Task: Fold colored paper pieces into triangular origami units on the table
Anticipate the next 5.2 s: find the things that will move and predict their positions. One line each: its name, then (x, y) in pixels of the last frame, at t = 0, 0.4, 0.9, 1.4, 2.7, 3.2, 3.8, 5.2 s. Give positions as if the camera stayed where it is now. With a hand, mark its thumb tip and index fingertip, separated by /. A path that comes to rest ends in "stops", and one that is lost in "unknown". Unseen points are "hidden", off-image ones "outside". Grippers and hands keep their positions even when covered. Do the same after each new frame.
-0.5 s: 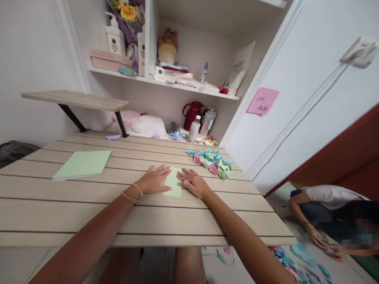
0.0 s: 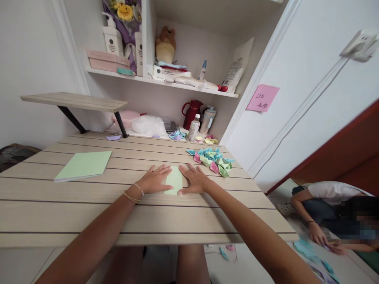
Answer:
light green folded paper sheet: (174, 181) (175, 177) (175, 164) (172, 165) (171, 173) (172, 172) (170, 168) (171, 169)
left hand: (172, 189)/(173, 171) (173, 184)/(170, 168) (169, 166)/(164, 156) (168, 165)/(168, 163) stops
right hand: (181, 195)/(179, 167) (176, 171)/(185, 160) (181, 163)/(180, 165) (181, 164)/(179, 159) (178, 167)/(177, 164) (180, 166)/(178, 164) (178, 170)/(179, 166) (179, 166)/(181, 158)

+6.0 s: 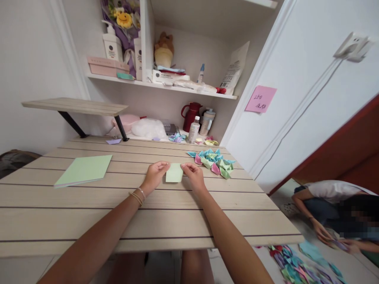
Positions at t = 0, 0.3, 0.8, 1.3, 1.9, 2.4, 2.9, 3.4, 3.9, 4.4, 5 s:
light green folded paper sheet: (174, 173) (173, 172) (175, 175) (181, 185) (177, 162) (170, 158) (175, 159) (180, 163) (177, 161) (177, 161) (170, 163)
left hand: (171, 166)/(171, 165) (168, 165)/(168, 164) (171, 168)/(171, 166) (174, 179)/(178, 174) (167, 164)/(167, 165) (165, 163)/(165, 161) (173, 171)/(174, 167) (176, 173)/(175, 168) stops
right hand: (183, 166)/(182, 166) (180, 168)/(180, 175) (180, 170)/(179, 175) (182, 170)/(181, 175) (192, 163)/(187, 153) (175, 180)/(175, 165) (182, 168)/(182, 168) (182, 167)/(186, 168) (183, 167)/(187, 169) (182, 167)/(187, 171) (181, 167)/(185, 160)

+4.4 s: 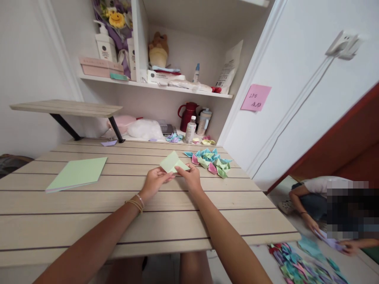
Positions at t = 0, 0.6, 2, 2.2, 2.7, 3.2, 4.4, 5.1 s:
light green folded paper sheet: (173, 163) (166, 164) (173, 162) (172, 160) (173, 162) (171, 165) (175, 171) (174, 176)
left hand: (173, 175)/(172, 170) (172, 174)/(171, 171) (170, 173)/(168, 163) (169, 170)/(167, 164) (170, 170)/(167, 162) (172, 175)/(172, 173) stops
right hand: (178, 168)/(183, 172) (177, 168)/(181, 160) (177, 170)/(175, 168) (177, 169)/(178, 168) (178, 167)/(181, 171) (176, 170)/(182, 164) (179, 170)/(175, 167) (177, 178)/(174, 168)

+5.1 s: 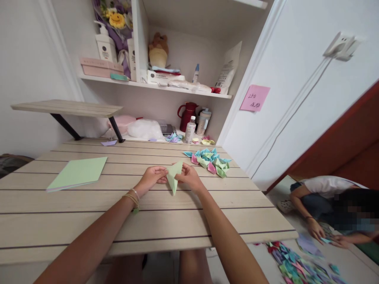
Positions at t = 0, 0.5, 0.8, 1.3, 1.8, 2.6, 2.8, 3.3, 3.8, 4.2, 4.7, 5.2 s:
light green folded paper sheet: (174, 175) (174, 181) (173, 180) (169, 185) (169, 179) (170, 172) (170, 173) (171, 173) (171, 175) (173, 171) (173, 172) (172, 174)
right hand: (176, 177)/(174, 167) (178, 176)/(172, 174) (176, 175)/(173, 173) (172, 178)/(172, 178) (175, 173)/(175, 175) (176, 181)/(171, 169) (176, 179)/(171, 169) (175, 184)/(171, 170) (176, 170)/(174, 169) (175, 171)/(176, 165) (174, 172)/(175, 166) (173, 172)/(174, 168)

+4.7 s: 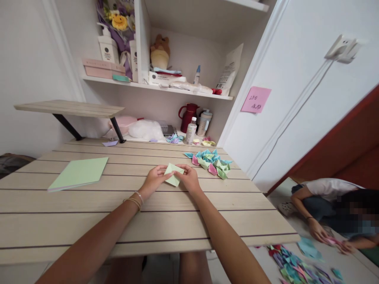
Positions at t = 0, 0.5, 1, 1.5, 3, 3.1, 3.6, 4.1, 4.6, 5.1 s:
light green folded paper sheet: (174, 174) (173, 176) (172, 173) (173, 166) (172, 185) (173, 186) (170, 175) (171, 174) (169, 175) (167, 173)
left hand: (172, 175)/(170, 168) (173, 177)/(171, 172) (169, 174)/(167, 169) (165, 170)/(164, 166) (171, 175)/(175, 174) (174, 181)/(177, 175) (172, 177)/(171, 169) (171, 175)/(171, 168) (171, 175)/(170, 170) (162, 171)/(163, 164)

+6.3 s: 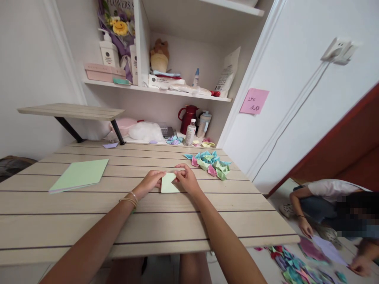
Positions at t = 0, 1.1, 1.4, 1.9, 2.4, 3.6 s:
light green folded paper sheet: (169, 182) (165, 175) (167, 178) (166, 179) (168, 181) (171, 180)
left hand: (168, 173)/(170, 177) (164, 173)/(166, 167) (168, 177)/(168, 167) (167, 174)/(166, 172) stops
right hand: (176, 172)/(177, 168) (175, 177)/(174, 174) (175, 174)/(175, 175) (170, 180)/(173, 170) (177, 171)/(173, 177) (174, 180)/(170, 171)

